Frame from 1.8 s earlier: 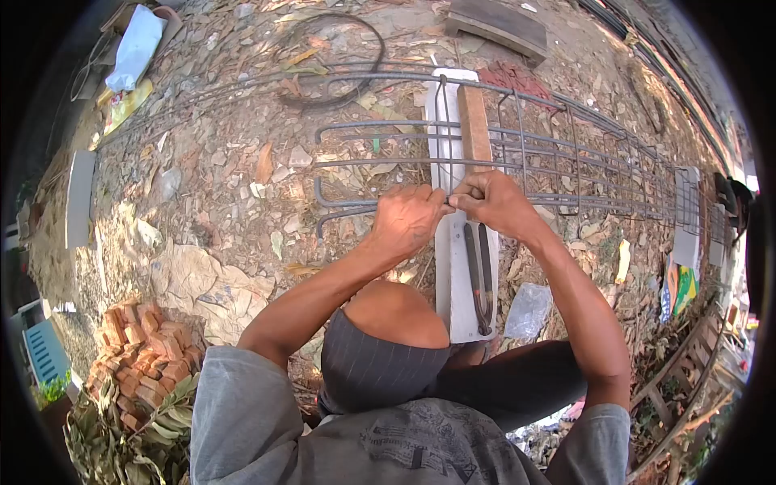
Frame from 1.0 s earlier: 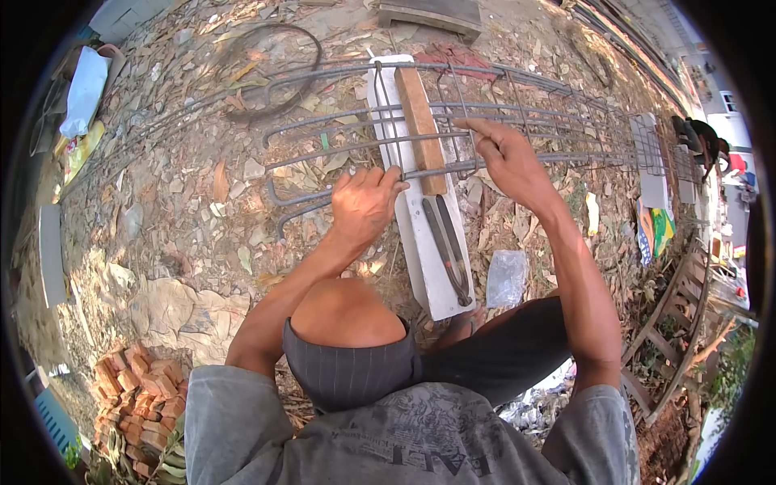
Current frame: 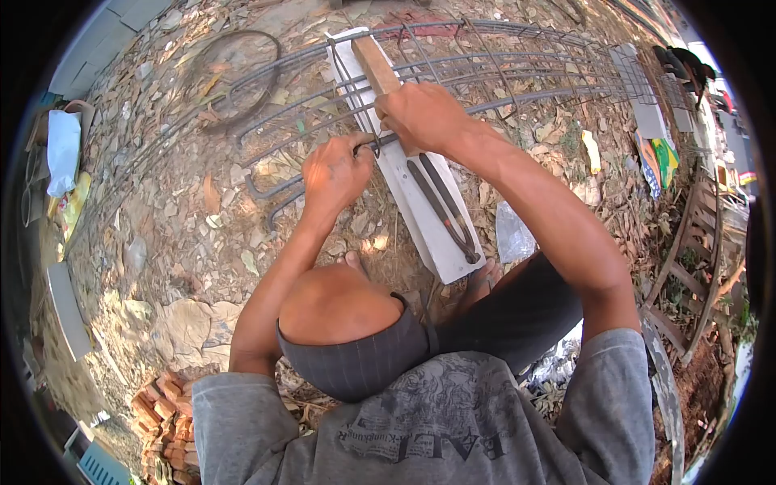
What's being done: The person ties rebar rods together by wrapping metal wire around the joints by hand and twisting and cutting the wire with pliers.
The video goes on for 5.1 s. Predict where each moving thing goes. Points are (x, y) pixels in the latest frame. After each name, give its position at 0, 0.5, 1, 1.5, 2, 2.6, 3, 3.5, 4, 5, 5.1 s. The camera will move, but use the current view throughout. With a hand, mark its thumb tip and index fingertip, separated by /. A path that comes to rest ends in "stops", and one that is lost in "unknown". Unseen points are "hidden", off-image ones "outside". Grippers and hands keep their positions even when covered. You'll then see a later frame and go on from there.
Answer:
long-handled metal pliers: (444, 210) (444, 210) (444, 210) (444, 210) (443, 204) (494, 236) (678, 266) (581, 155) (431, 184) (414, 184) (409, 190)
thin metal tie wire: (375, 143) (376, 148) (376, 147) (374, 147) (379, 149) (384, 152) (386, 158) (385, 153) (381, 150) stops
left hand: (363, 150)/(368, 140) (366, 145)/(371, 139) (370, 142)/(367, 149) (371, 136)/(365, 143) (372, 137)/(369, 143) stops
right hand: (397, 118)/(394, 118) (377, 171)/(387, 152) (382, 159)/(392, 160) (387, 151)/(392, 154) (449, 259)/(466, 224) (515, 259)/(518, 234) (725, 294)/(722, 250) (560, 181)/(510, 180) (458, 232)/(450, 179) (439, 220)/(431, 181) (411, 239)/(416, 202)

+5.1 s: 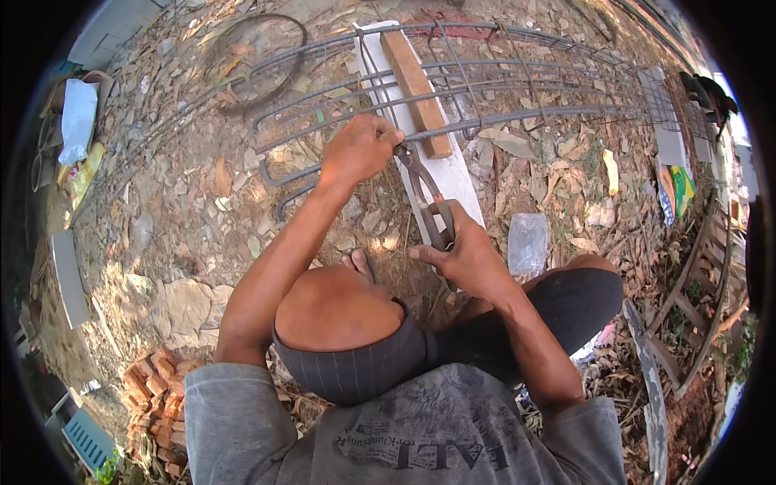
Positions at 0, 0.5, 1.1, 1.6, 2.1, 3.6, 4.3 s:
long-handled metal pliers: (426, 194) (442, 185) (436, 200) (437, 204) (436, 205) (450, 195) (427, 217)
thin metal tie wire: (398, 145) (400, 146) (402, 148) (404, 147) (228, 96) (178, 116) hidden
left hand: (399, 137)/(391, 144) (399, 136)/(391, 144) (400, 136)/(392, 142) (398, 135)/(393, 141) (214, 83)/(232, 92) (175, 111)/(189, 111) (428, 155)/(444, 171)
right hand: (424, 246)/(433, 208) (463, 235)/(479, 195) (429, 242)/(431, 239) (442, 237)/(438, 254) (433, 256)/(441, 252) (463, 237)/(497, 209) (434, 256)/(430, 257)

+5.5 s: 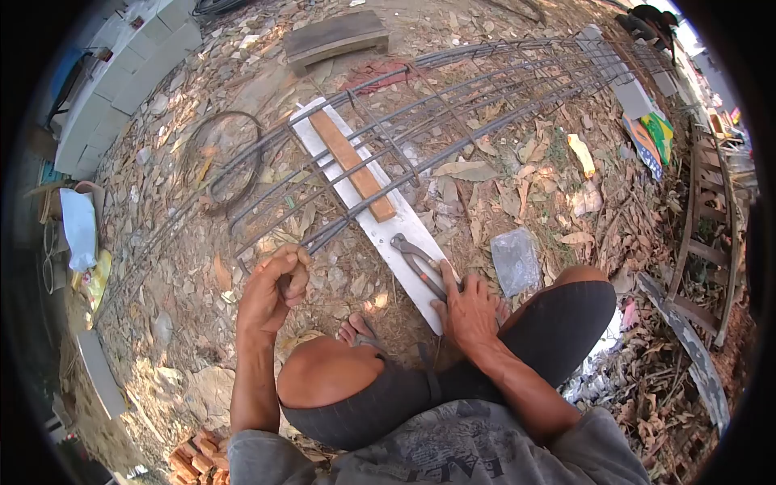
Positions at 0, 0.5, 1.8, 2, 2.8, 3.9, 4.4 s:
long-handled metal pliers: (423, 264) (436, 284) stops
thin metal tie wire: (298, 252) (464, 217) (471, 153) (470, 146) (500, 152) (465, 136) (478, 146)
left hand: (294, 255)/(306, 260) (480, 200)/(485, 203) (477, 149)/(457, 147) (485, 144)/(468, 147) (483, 147)/(472, 141) (477, 150)/(460, 142) (480, 146)/(462, 146)
right hand: (438, 304)/(447, 262) (463, 252)/(464, 240) (480, 163)/(476, 158) (466, 157)/(462, 153) (528, 160)/(520, 158) (477, 119)/(476, 118) (489, 145)/(482, 151)

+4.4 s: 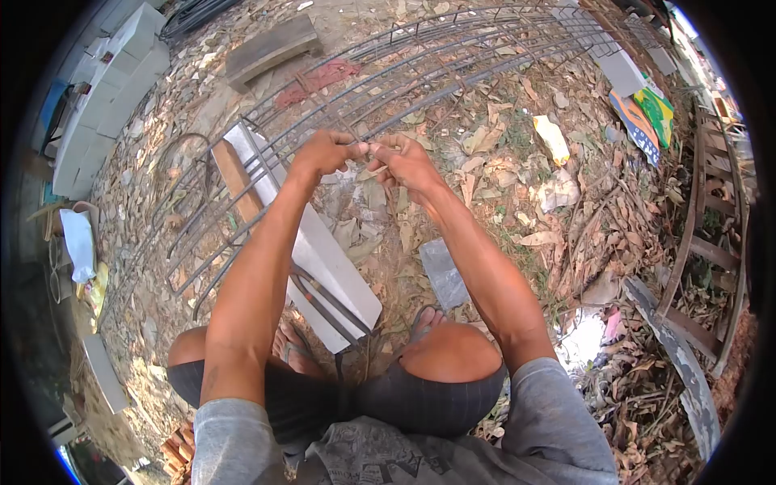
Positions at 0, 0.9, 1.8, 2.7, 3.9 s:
thin metal tie wire: (369, 149) (368, 145) (351, 158) (369, 141) (332, 150)
left hand: (369, 149)/(359, 150) (368, 148)/(360, 144) (365, 146)/(347, 139) (367, 146)/(348, 153) (354, 155)/(356, 150)
right hand: (375, 146)/(372, 154) (380, 154)/(380, 148) (344, 184)/(342, 165) (382, 143)/(381, 136) (331, 138)/(340, 128)

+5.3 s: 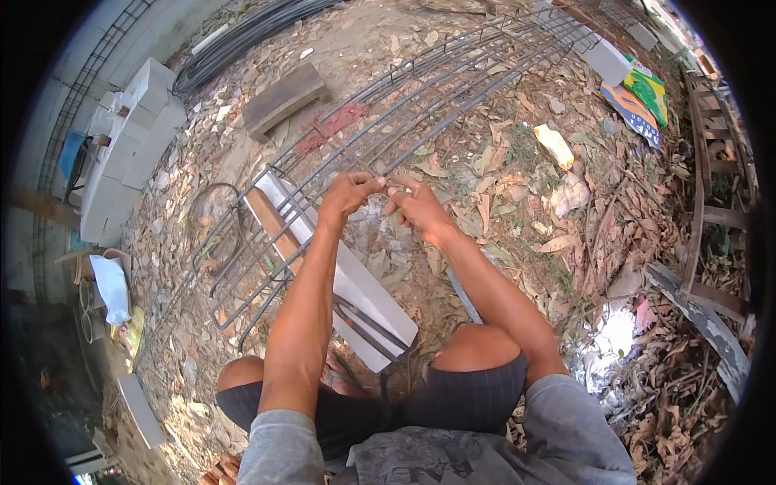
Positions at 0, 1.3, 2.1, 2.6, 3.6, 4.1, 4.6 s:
long-handled metal pliers: (365, 326) (360, 325) (445, 239) (426, 220) (426, 209) (427, 218) (411, 221)
right hand: (392, 193)/(383, 193) (360, 337)/(347, 291) (448, 265)/(446, 240) (424, 235)/(423, 213) (438, 231)/(453, 210) (432, 225)/(433, 220) (416, 231)/(417, 222)

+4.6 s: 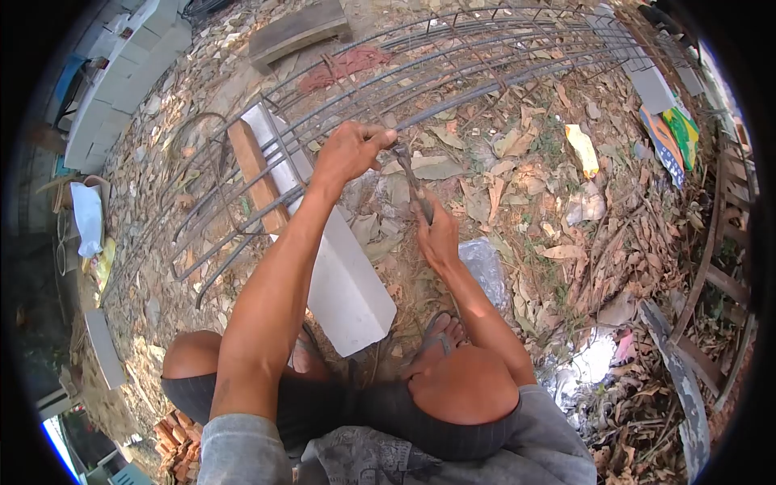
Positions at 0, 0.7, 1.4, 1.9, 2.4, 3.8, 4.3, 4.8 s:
long-handled metal pliers: (416, 190) (438, 182) (422, 189) (420, 197) (433, 185) (425, 202) (439, 193) (423, 188)
right hand: (419, 203)/(422, 192) (425, 226)/(431, 213) (426, 214)/(427, 203) (413, 230)/(415, 225) (425, 224)/(439, 209) (422, 245)/(425, 215) (448, 208)/(446, 215) (427, 214)/(427, 186)

